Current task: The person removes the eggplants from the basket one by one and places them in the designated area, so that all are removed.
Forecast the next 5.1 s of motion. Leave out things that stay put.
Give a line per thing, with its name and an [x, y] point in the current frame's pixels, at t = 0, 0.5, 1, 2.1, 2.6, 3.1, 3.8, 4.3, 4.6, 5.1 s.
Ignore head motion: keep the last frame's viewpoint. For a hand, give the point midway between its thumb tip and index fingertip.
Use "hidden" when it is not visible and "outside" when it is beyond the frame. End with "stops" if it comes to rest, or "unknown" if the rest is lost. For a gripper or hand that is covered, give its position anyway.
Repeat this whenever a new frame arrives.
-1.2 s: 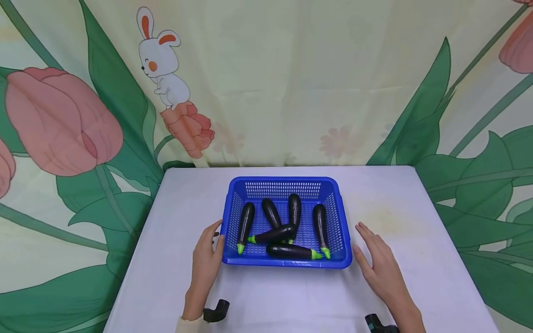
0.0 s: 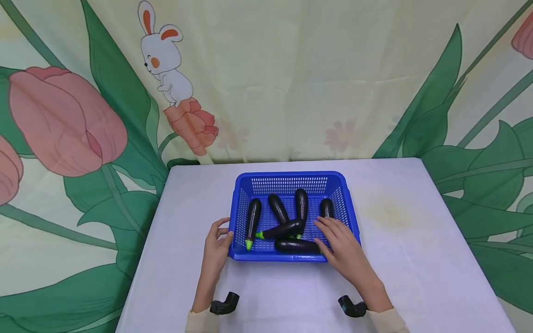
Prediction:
dark purple eggplant: [281, 230] [281, 230] [281, 230] [289, 226] [293, 224] [300, 214] [325, 198] [347, 190] [360, 189] [371, 189]
right hand: [319, 234] [302, 229] [294, 227] [304, 226] [308, 224] [319, 217] [341, 207] [362, 204] [375, 202] [384, 204]

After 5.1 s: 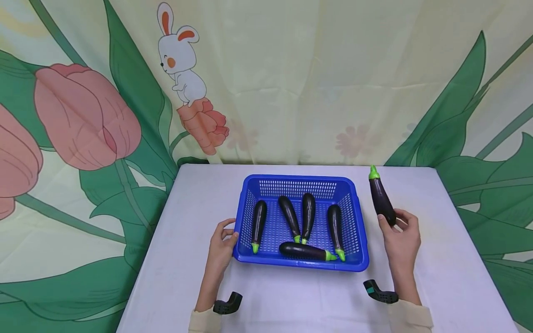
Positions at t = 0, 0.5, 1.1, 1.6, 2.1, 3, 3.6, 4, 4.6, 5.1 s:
dark purple eggplant: [381, 198] [376, 207] [373, 212] stops
right hand: [394, 213] [387, 219] [385, 223] [386, 224] [386, 225] [389, 225] [386, 220] [351, 225] [318, 250] [316, 256]

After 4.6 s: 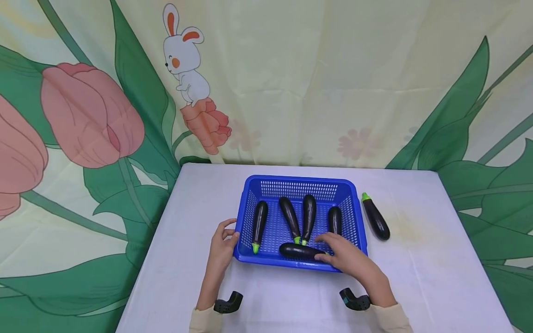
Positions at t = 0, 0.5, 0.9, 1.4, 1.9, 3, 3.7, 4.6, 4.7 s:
dark purple eggplant: [306, 253] [305, 252] [305, 252] [305, 252] [307, 250] [338, 202] [388, 201] [392, 208] [392, 208]
right hand: [318, 251] [316, 257] [314, 257] [314, 256] [318, 253] [351, 213] [399, 210] [405, 216] [404, 216]

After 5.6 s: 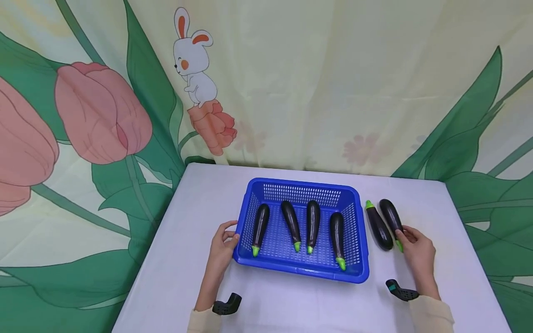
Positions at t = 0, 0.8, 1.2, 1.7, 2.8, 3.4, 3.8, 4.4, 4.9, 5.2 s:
right hand: [407, 229] [410, 231] [414, 231] [412, 228] [339, 230] [335, 232] [331, 235] [333, 233] stops

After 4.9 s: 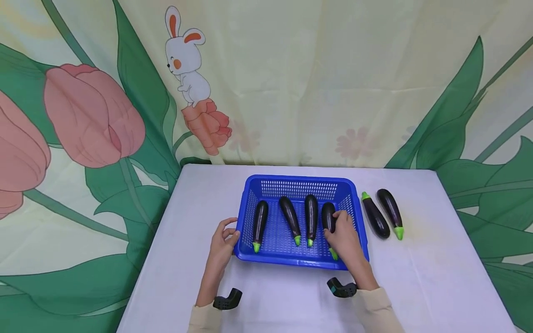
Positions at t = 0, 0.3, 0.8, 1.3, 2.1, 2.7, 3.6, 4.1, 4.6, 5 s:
dark purple eggplant: [330, 228] [331, 226] [331, 224] [343, 221] [372, 214] [405, 210] [413, 209] [409, 212] [407, 213] [411, 216]
right hand: [334, 224] [336, 223] [336, 221] [351, 221] [385, 210] [419, 210] [428, 210] [426, 216] [424, 217] [430, 218]

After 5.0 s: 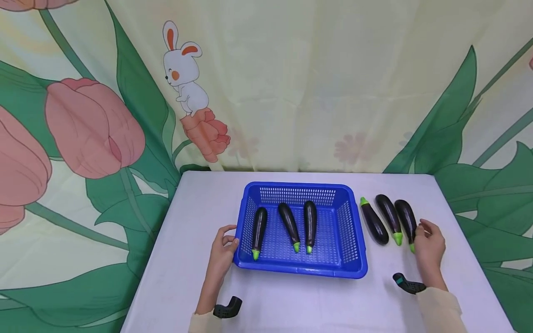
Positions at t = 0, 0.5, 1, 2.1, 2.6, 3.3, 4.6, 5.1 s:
dark purple eggplant: [311, 226] [311, 226] [311, 226] [311, 226] [311, 226] [310, 225] [365, 202] [436, 221]
right hand: [429, 224] [406, 226] [358, 227] [327, 227] [323, 229] [317, 235] [366, 217] [435, 235]

